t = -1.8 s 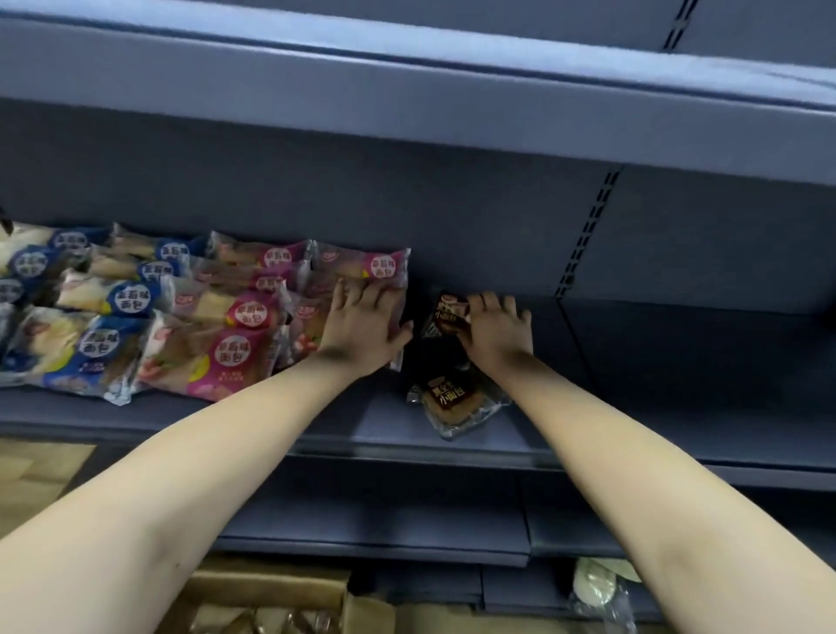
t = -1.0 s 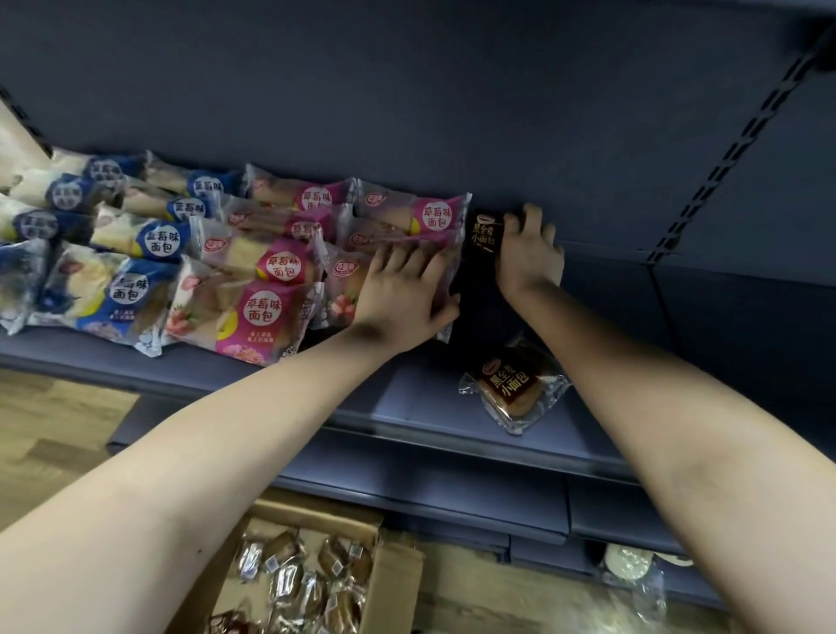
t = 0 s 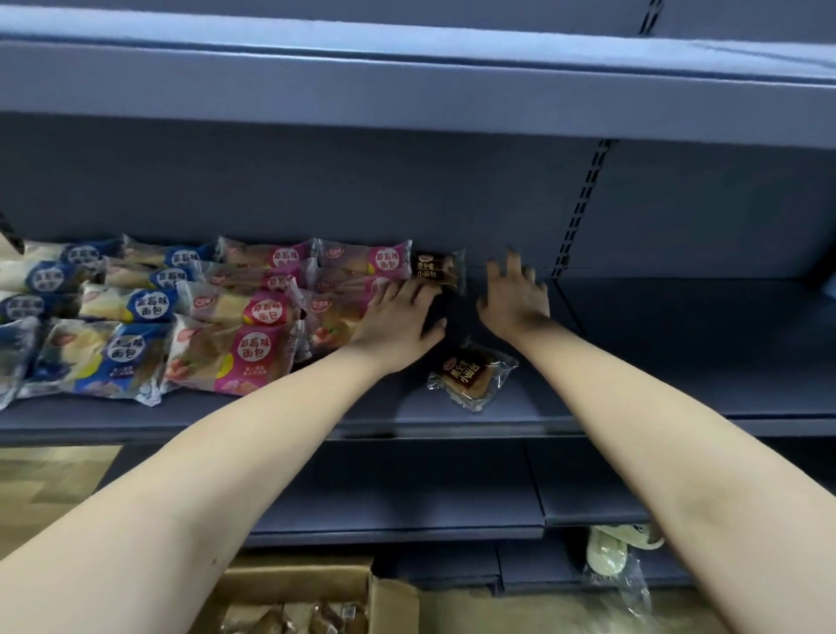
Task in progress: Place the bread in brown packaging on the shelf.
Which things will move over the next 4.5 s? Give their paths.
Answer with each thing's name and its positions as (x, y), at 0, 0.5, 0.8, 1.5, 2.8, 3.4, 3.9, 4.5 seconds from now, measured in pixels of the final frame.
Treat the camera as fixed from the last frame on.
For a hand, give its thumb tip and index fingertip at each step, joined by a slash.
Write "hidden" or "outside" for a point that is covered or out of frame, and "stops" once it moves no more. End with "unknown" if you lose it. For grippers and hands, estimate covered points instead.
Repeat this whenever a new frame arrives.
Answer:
small bread in brown wrapper: (470, 374) (478, 376) (482, 386) (488, 385) (444, 294) (433, 278) (420, 275) (413, 297)
left hand: (443, 316)/(437, 283) (494, 396)/(456, 329) (476, 425)/(465, 362) (483, 414)/(475, 356) (388, 326)/(359, 290) (387, 329)/(360, 295) (385, 328)/(364, 290) (180, 418)/(147, 381)
right hand: (479, 296)/(492, 261) (498, 355)/(494, 313) (479, 404)/(469, 331) (490, 417)/(492, 347) (460, 325)/(462, 271) (452, 300)/(450, 254) (422, 291)/(429, 235) (198, 353)/(183, 326)

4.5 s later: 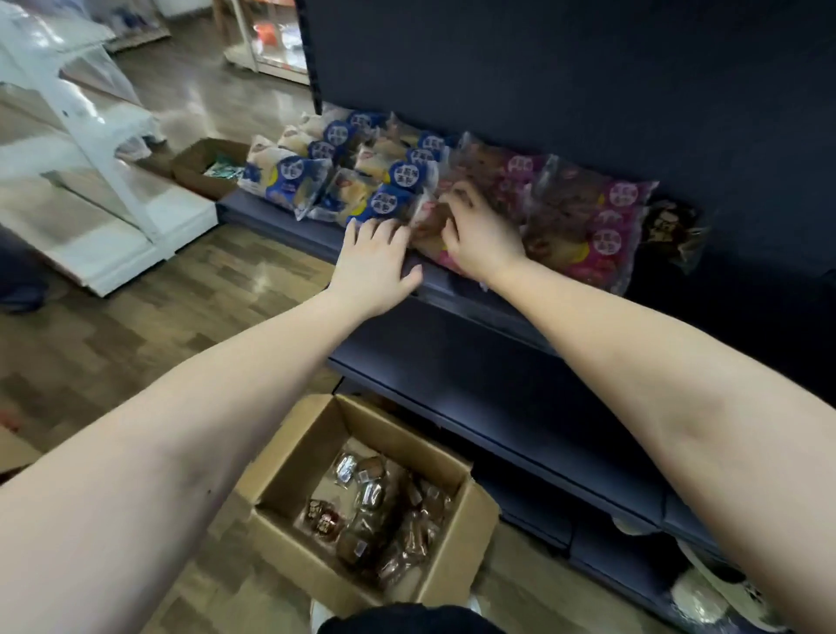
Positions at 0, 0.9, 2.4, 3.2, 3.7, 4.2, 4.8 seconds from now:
small bread in brown wrapper: hidden hidden (362, 527) (325, 470) (284, 313) (363, 202) (665, 281)
small bread in brown wrapper: hidden hidden (417, 523) (355, 435) (318, 288) (403, 201) (751, 295)
left hand: (416, 268)/(400, 231) (339, 520)/(326, 499) (358, 549)/(357, 535) (322, 477)/(318, 476) (281, 323)/(261, 310) (335, 229)/(329, 199) (612, 307)/(624, 269)
right hand: (448, 220)/(442, 195) (362, 484)/(365, 463) (404, 553)/(411, 518) (362, 449)/(353, 407) (339, 299)/(310, 234) (414, 215)/(416, 131) (721, 322)/(785, 243)

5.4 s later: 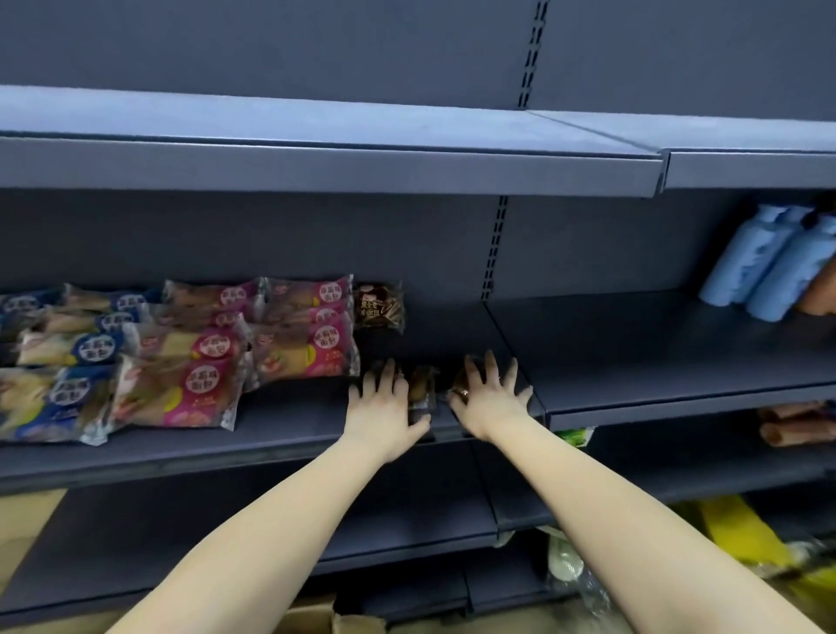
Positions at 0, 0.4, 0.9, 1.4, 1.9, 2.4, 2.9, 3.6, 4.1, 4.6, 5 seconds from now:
small bread in brown wrapper: (413, 390) (410, 380) (395, 382) (387, 370) (387, 340) (375, 318) stops
small bread in brown wrapper: (473, 383) (479, 378) (487, 371) (487, 371) (487, 371) (487, 371) (487, 371) (496, 382) (447, 367) (412, 367) (387, 377)
left hand: (425, 413)/(399, 379) (406, 403)/(394, 382) (339, 412)/(335, 402) (348, 397)/(349, 384) (347, 371)/(340, 325) (340, 360)/(320, 321) (348, 363)/(328, 322) (497, 396)/(480, 350) (452, 376)/(442, 354) (401, 356)/(398, 349) (379, 351)/(381, 349)
right hand: (449, 392)/(467, 354) (434, 366)/(446, 341) (395, 401)/(402, 355) (400, 397)/(395, 336) (403, 354)/(398, 317) (380, 340)/(376, 296) (379, 343)/(386, 290) (528, 350)/(533, 319) (461, 391)/(453, 346) (424, 377)/(424, 338) (396, 408)/(397, 352)

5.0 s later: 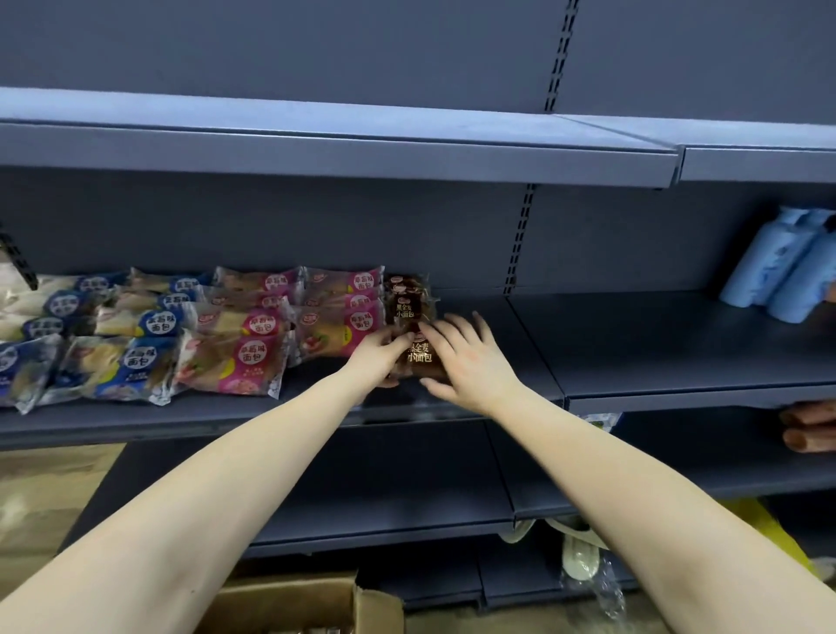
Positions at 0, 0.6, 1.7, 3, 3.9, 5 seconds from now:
small bread in brown wrapper: (421, 353) (430, 358) (411, 328) stops
left hand: (413, 330)/(414, 329) (375, 350)/(356, 317) (369, 363)/(357, 326) (357, 367)/(341, 341) (81, 606)/(35, 576) outside
right hand: (427, 383)/(428, 333) (452, 406)/(433, 361) (417, 352)/(403, 311) (365, 338)/(366, 311) (122, 548)/(110, 511) outside

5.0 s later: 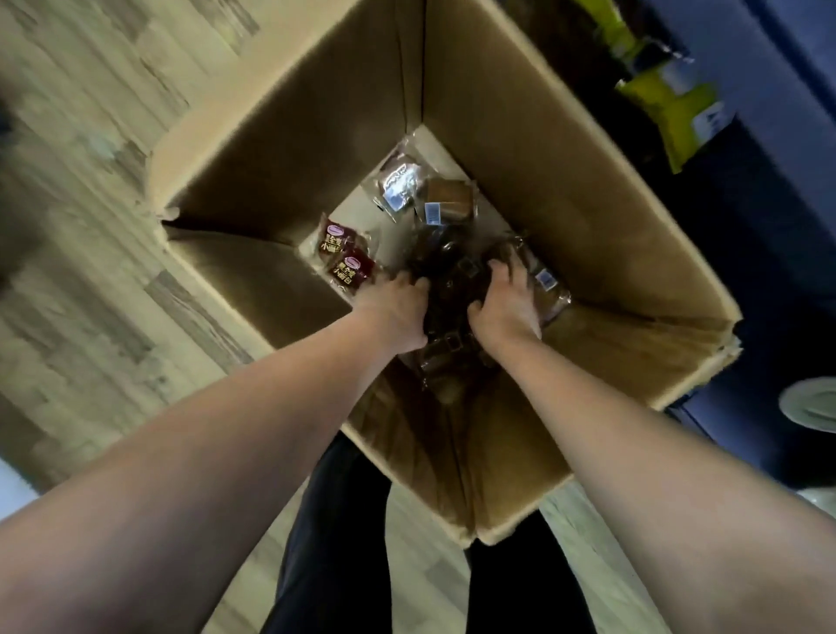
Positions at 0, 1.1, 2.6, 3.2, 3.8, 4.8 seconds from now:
small bread in brown wrapper: (351, 271) (407, 301) hidden hidden hidden hidden
small bread in brown wrapper: (509, 261) (489, 227) hidden hidden hidden hidden
left hand: (421, 333)/(421, 281) (405, 286)/(407, 281) unknown
right hand: (478, 299)/(494, 255) (474, 242)/(489, 209) unknown

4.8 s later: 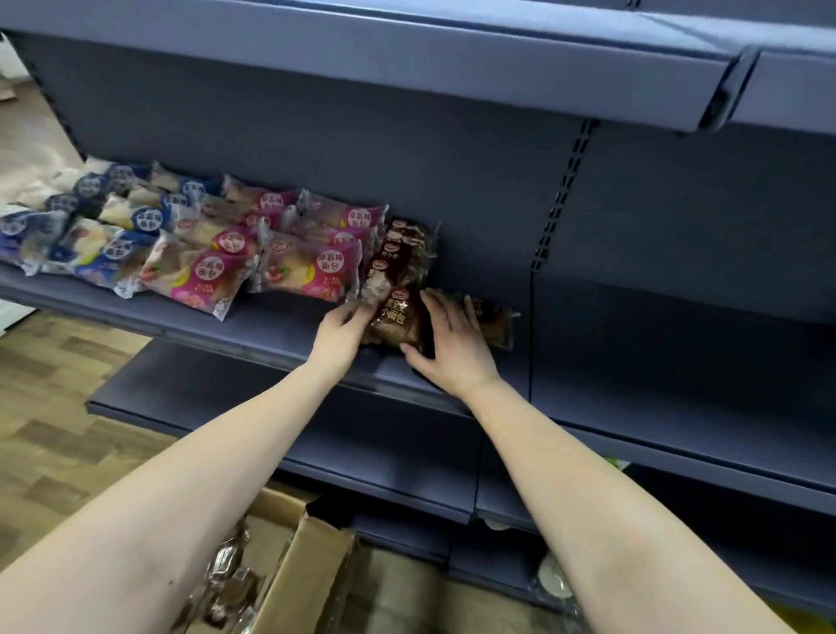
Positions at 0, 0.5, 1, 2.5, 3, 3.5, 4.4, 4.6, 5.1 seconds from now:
small bread in brown wrapper: (397, 318) (406, 315) (370, 296) stops
small bread in brown wrapper: (485, 323) (485, 323) (485, 323) (488, 328) (444, 313) (366, 316) (362, 311) (380, 313) (380, 313)
left hand: (374, 299)/(383, 306) (367, 297)/(375, 299) (339, 302)/(326, 280) (481, 348)/(485, 303) (442, 335)/(440, 268) (314, 311)/(298, 284) (279, 348)/(268, 308) (248, 335)/(235, 297) (23, 560)/(32, 513)
right hand: (404, 341)/(424, 288) (415, 343)/(431, 289) (370, 316)/(371, 275) (497, 347)/(520, 291) (446, 335)/(460, 286) (367, 337)/(362, 288) (328, 338)/(330, 291) (283, 351)/(289, 327) (124, 517)/(147, 499)

